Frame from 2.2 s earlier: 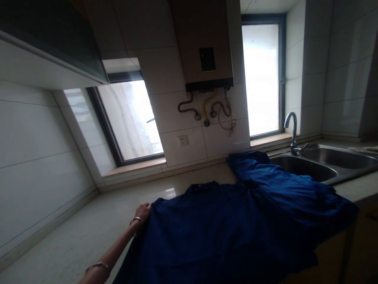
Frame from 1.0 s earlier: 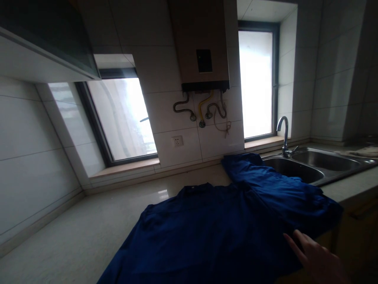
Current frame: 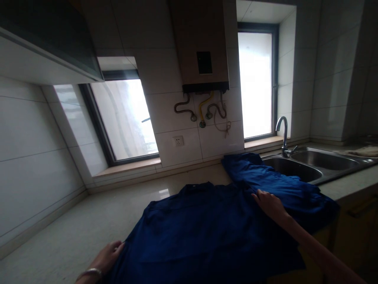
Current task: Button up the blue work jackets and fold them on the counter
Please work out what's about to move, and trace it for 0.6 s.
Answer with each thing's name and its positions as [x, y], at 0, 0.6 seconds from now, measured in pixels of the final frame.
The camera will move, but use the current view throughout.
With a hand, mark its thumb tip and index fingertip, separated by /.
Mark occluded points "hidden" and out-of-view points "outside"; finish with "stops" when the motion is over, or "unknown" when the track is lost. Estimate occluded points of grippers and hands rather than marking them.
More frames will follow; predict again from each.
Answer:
right hand: [256, 194]/[261, 197] [257, 190]/[259, 189]

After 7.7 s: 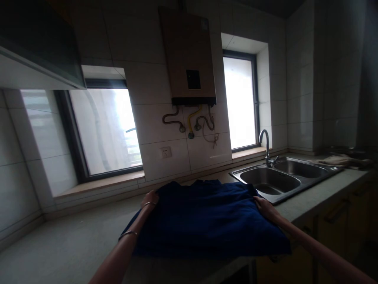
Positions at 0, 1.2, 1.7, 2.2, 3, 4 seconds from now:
blue work jacket with yellow stripes: [207, 219] [200, 216] [188, 221] [189, 220] [189, 219] [193, 217]
folded blue work jackets: [207, 251] [200, 247] hidden hidden hidden hidden
left hand: [158, 195]/[156, 197] [139, 233]/[131, 246] [132, 233]/[120, 240] unknown

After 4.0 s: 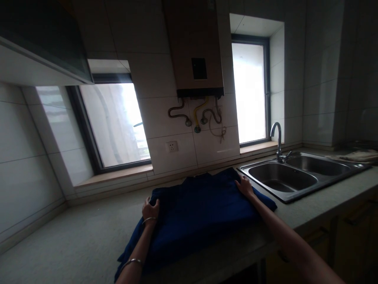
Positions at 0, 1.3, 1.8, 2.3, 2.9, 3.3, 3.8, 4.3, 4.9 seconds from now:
blue work jacket with yellow stripes: [200, 211] [201, 211] [202, 221] [210, 238] [207, 233] [206, 226] [210, 229] [210, 231] [211, 233]
left hand: [157, 199]/[148, 198] [160, 199]/[159, 200] [102, 258]/[112, 245] unknown
right hand: [236, 180]/[239, 174] [237, 176]/[237, 180] [285, 185]/[282, 189] [313, 271]/[304, 269] [228, 218]/[224, 200] [219, 202]/[218, 189] [239, 189]/[239, 186] [251, 191]/[249, 189] unknown

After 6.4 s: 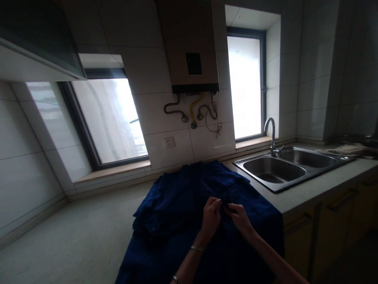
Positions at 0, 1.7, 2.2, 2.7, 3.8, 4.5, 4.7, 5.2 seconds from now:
left hand: [220, 203]/[224, 202] [179, 185]/[181, 179] unknown
right hand: [224, 208]/[225, 214] [241, 208]/[234, 196] [290, 218]/[283, 210] [283, 222]/[276, 214] [224, 232]/[212, 240] [221, 227]/[227, 224] [221, 227]/[228, 228] [215, 231]/[221, 231]

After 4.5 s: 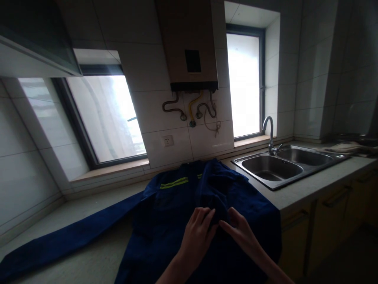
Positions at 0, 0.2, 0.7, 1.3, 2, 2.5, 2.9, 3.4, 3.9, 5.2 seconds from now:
blue work jacket with yellow stripes: [200, 221] [199, 221] [199, 222] [200, 222] [200, 222] [203, 222] [204, 220] [203, 220] [202, 213] [200, 211]
left hand: [215, 226]/[218, 214] [212, 222]/[219, 219] [210, 217]/[212, 219] [212, 219]/[212, 226] [210, 214]/[217, 213] [175, 205]/[179, 204] [172, 212]/[174, 209] [192, 213]/[190, 209] [201, 218]/[197, 206] [186, 186]/[189, 178]
right hand: [221, 223]/[226, 221] [220, 223]/[227, 224] [214, 228]/[220, 228] [214, 239]/[227, 246] [227, 235]/[225, 220] [316, 187]/[307, 183] [317, 203]/[313, 198] [239, 207]/[236, 206] [188, 179]/[187, 178] [194, 179]/[191, 180]

